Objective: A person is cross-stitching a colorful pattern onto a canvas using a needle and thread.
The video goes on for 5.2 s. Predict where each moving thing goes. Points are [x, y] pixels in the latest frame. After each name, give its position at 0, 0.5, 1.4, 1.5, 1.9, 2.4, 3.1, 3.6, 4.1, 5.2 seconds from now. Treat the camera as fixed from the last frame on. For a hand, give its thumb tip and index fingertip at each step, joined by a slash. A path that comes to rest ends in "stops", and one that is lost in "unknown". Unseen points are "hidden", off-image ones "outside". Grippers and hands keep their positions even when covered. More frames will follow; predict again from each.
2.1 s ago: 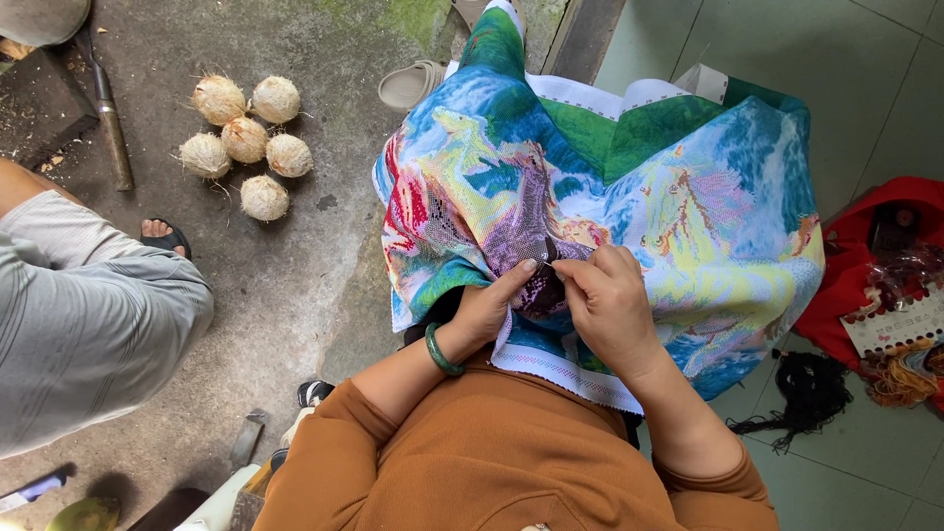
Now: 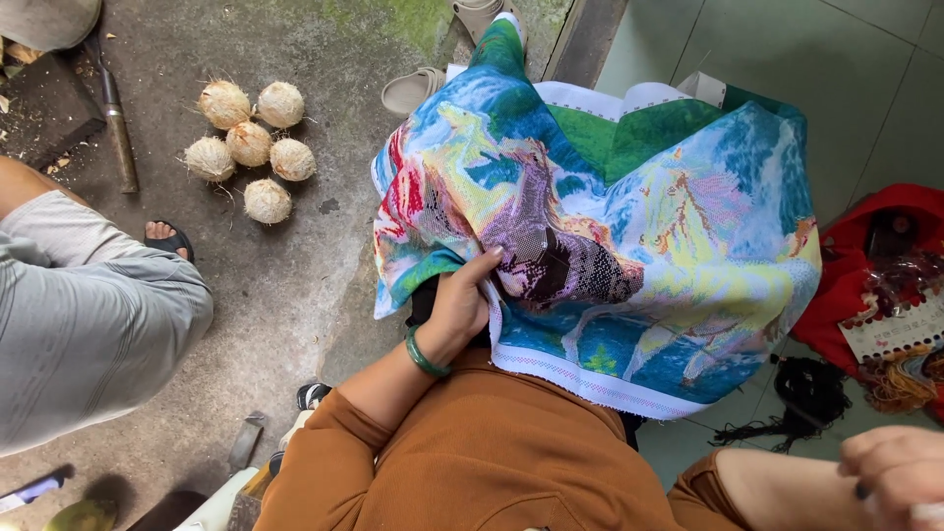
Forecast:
colorful horse-pattern cross-stitch canvas: [597, 229] [603, 233] [604, 225] [606, 225] [613, 223] [617, 221] [612, 224] stops
sewing needle with dark thread: hidden [641, 304] [555, 263] [555, 263] [559, 265] [558, 267] [542, 275] [609, 284] [792, 342] [551, 262]
left hand: [497, 253]/[499, 239] [534, 267]/[528, 264] [552, 262]/[535, 284] [554, 260]/[536, 284] [561, 258]/[535, 286] [551, 260]/[528, 281] [540, 278]/[528, 286] [537, 279]/[533, 289] [541, 264]/[523, 293] [549, 266]/[532, 293]
right hand: [909, 493]/[880, 510] [654, 307]/[646, 298] [568, 270]/[562, 264] [567, 270]/[562, 264] [569, 266]/[567, 265] [566, 262]/[565, 268] [544, 264]/[555, 235] [657, 309]/[646, 312] [812, 351]/[826, 354] [571, 268]/[561, 264]

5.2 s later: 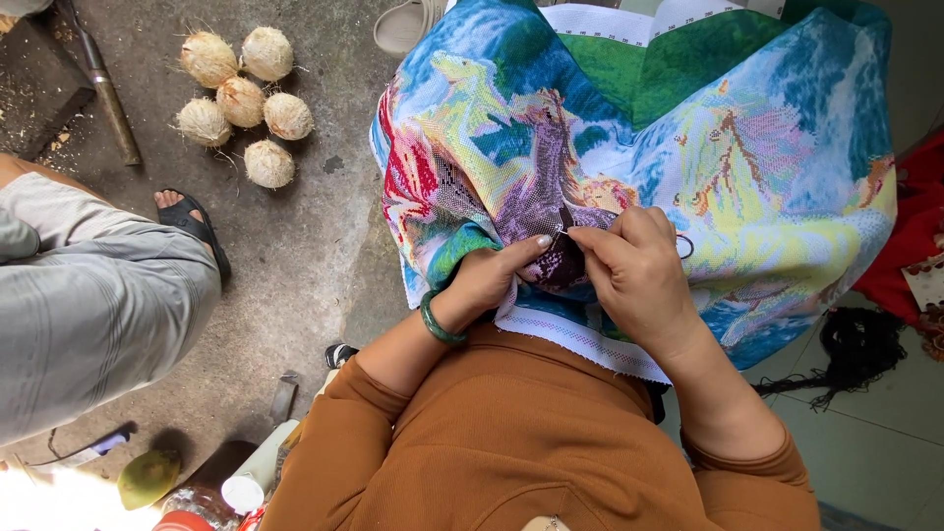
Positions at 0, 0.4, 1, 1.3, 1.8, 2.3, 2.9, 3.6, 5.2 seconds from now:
sewing needle with dark thread: [563, 232] [564, 232] [567, 234] [556, 241] [663, 291] [607, 260] [559, 233] [560, 231] hidden
left hand: [560, 236]/[543, 263] [563, 234]/[546, 261] [563, 227]/[546, 257] [564, 231]/[548, 255] [544, 245]/[545, 246] [545, 241]/[529, 258] [555, 231]/[537, 260] [566, 224]/[542, 240] [538, 244]/[542, 244]
right hand: [587, 238]/[575, 232] [582, 240]/[572, 235] [579, 234]/[578, 236] [564, 233]/[578, 219] [735, 354]/[723, 314] unknown

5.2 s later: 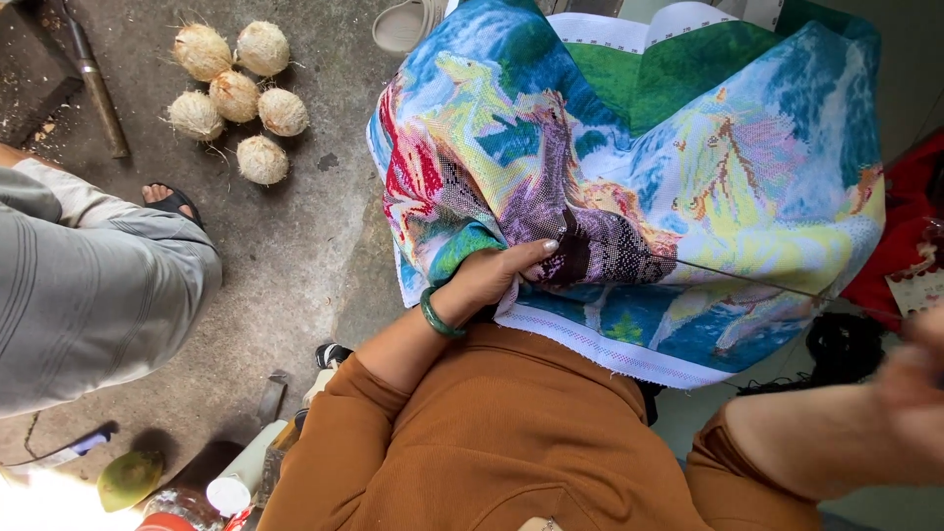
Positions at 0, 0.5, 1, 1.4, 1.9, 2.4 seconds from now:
sewing needle with dark thread: hidden [655, 250] [569, 232] stops
left hand: [548, 243]/[548, 244] [557, 238]/[534, 267] [571, 233]/[540, 260] stops

